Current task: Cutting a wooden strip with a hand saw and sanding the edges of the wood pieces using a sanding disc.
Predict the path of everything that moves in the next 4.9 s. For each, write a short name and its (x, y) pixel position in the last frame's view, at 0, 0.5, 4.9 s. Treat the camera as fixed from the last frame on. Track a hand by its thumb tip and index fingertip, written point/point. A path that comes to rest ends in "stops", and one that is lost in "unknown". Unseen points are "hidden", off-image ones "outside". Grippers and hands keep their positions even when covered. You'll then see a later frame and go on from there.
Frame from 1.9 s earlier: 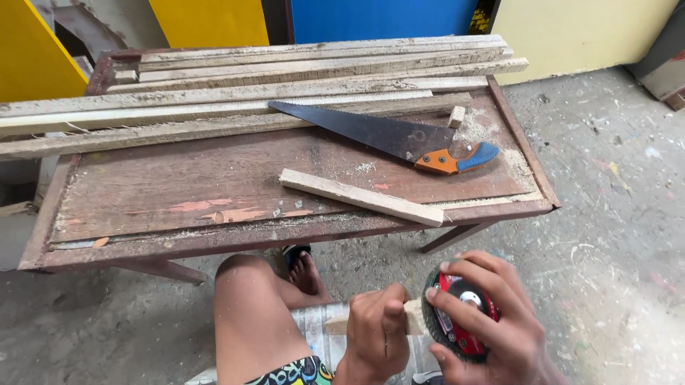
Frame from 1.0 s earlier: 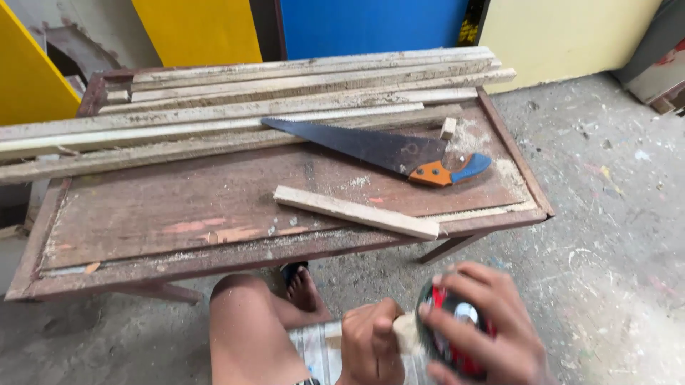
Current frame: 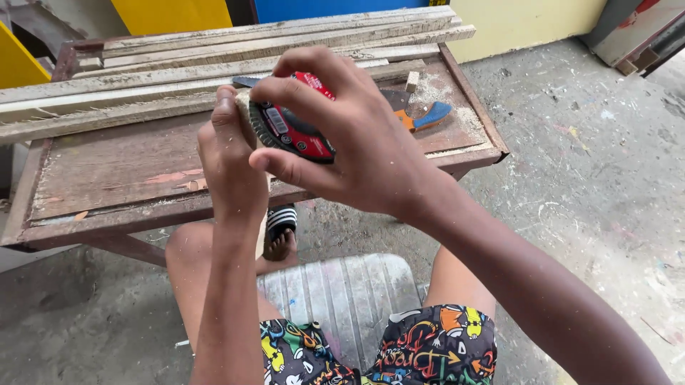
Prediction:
red and black flap sanding disc: (300, 120) (319, 204) (263, 182)
short square wooden stick: (253, 176) (270, 210) hidden
left hand: (221, 92)/(239, 140) (246, 158)/(278, 171) (215, 178)/(279, 128)
right hand: (254, 160)/(256, 98) (289, 265)/(280, 191) unknown

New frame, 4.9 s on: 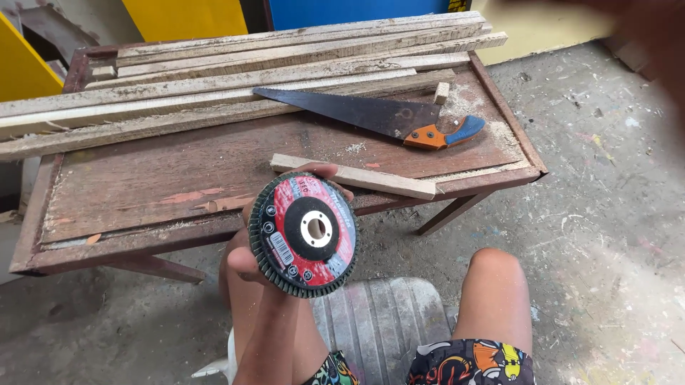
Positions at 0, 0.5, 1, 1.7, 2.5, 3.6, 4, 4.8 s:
red and black flap sanding disc: (304, 233) (320, 238) (371, 219) (371, 214) (371, 238) (367, 261) (376, 257) (369, 254)
short square wooden stick: hidden (283, 253) (309, 220) (324, 231) (324, 234) (335, 240) stops
left hand: (253, 237)/(318, 166) (272, 250)/(327, 172) (294, 187)/(312, 189) (319, 196)/(321, 217) (324, 203)/(326, 222) (329, 205)/(334, 226) (338, 209)/(337, 227) (335, 202)/(337, 221)

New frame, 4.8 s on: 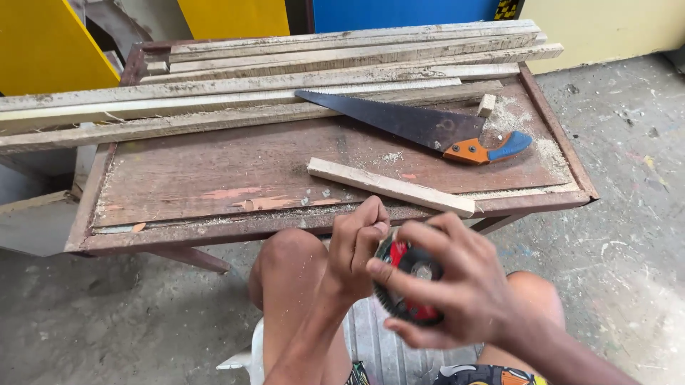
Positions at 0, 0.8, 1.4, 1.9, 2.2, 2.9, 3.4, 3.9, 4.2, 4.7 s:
red and black flap sanding disc: (412, 278) (450, 268) (426, 313) (426, 319) (424, 317) (439, 321) (469, 312) (478, 285) (464, 307) (455, 311)
short square wooden stick: (379, 255) (360, 248) (364, 253) (373, 251) (369, 242) (389, 213) (391, 226) (382, 223) (378, 221) (374, 224)
left hand: (378, 218)/(377, 237) (355, 216)/(359, 237) (358, 225)/(376, 241) (386, 248)/(383, 249) (389, 239)/(382, 239) (462, 221)/(443, 231) (460, 238)/(432, 252) (449, 249)/(433, 250) (452, 244)/(429, 253) (446, 240)/(416, 255)
right hand: (381, 310)/(372, 258) (418, 304)/(420, 247) (419, 316)/(413, 288) (433, 310)/(421, 296) (430, 308)/(418, 296) (448, 315)/(433, 285) (425, 343)/(452, 277) (430, 335)/(445, 273) (431, 318)/(438, 279) (417, 308)/(446, 297)

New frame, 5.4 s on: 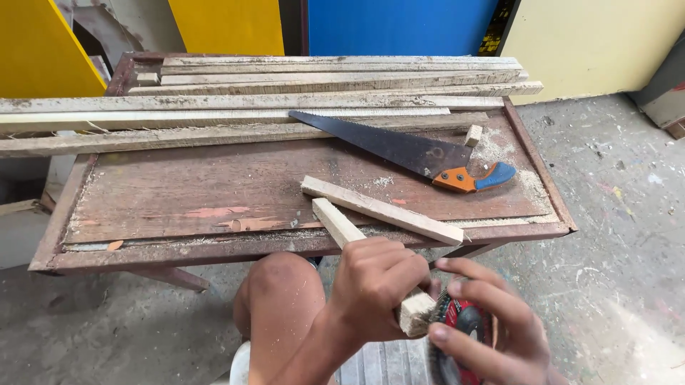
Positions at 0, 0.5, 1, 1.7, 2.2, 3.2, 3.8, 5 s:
red and black flap sanding disc: (463, 334) (486, 319) (479, 323) (448, 342) (511, 275) (517, 335) (454, 339) (491, 347)
short square wooden stick: (367, 257) (363, 259) (363, 258) (363, 263) (366, 260) (349, 259) stops
left hand: (435, 286)/(422, 293) (449, 290)/(415, 292) (449, 283)/(410, 295) (440, 288)/(412, 294) (459, 291)/(421, 293) (407, 274)/(381, 291) (407, 278)/(380, 296) (426, 375)/(391, 300)
right hand: (458, 357)/(436, 324) (568, 306)/(489, 261) (555, 308)/(482, 268) (412, 360)/(433, 326) (486, 312)/(476, 261) outside/(522, 316) (421, 375)/(424, 312) (484, 357)/(469, 294)

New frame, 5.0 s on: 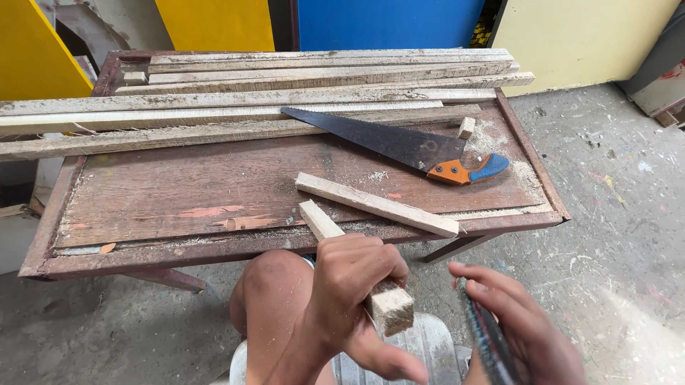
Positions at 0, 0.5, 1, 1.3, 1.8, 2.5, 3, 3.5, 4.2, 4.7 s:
red and black flap sanding disc: (488, 338) (446, 341) (452, 338) (471, 310) (445, 338) (443, 343) (449, 332) (452, 343) (433, 341) (432, 334)
left hand: (424, 367)/(388, 294) (395, 284)/(393, 298) (399, 272)/(397, 290) (397, 267)/(396, 286) (385, 267)/(386, 289) (394, 276)/(394, 296) (391, 276)/(392, 295) (395, 276)/(397, 296) (393, 273)/(397, 292) (379, 266)/(386, 291)
right hand: (481, 348)/(465, 287) (398, 370)/(417, 311) (415, 329)/(417, 319) (415, 339)/(446, 284) (402, 345)/(430, 305) (402, 326)/(444, 293) (401, 356)/(416, 320) (408, 339)/(458, 294) (392, 339)/(424, 319) (404, 326)/(440, 282)

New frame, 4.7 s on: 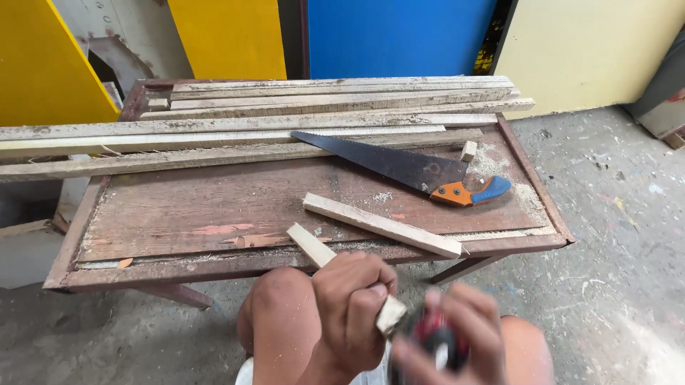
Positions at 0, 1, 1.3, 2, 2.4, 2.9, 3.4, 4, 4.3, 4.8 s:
red and black flap sanding disc: (430, 348) (433, 330) (431, 260) (429, 333) (439, 328) (436, 336) (433, 322) (437, 333) (435, 321) (428, 334)
short square wooden stick: (341, 272) (335, 272) (343, 267) (353, 276) (362, 270) (360, 271) (355, 269) (354, 276) (349, 270) (350, 269)
left hand: (378, 280)/(386, 304) (352, 296)/(363, 324) (379, 278)/(381, 301) (396, 287)/(388, 308) (406, 273)/(401, 292) (402, 273)/(399, 293) (397, 274)/(396, 293) (399, 281)/(390, 300) (399, 279)/(392, 300) (392, 274)/(385, 295)
right hand: (404, 340)/(438, 297) (408, 327)/(422, 292) (420, 271)/(422, 271) (438, 291)/(414, 282) (451, 286)/(449, 309) (436, 285)/(444, 312) (447, 262)/(459, 304) (441, 269)/(459, 307) (439, 265)/(457, 303) (423, 273)/(436, 306)

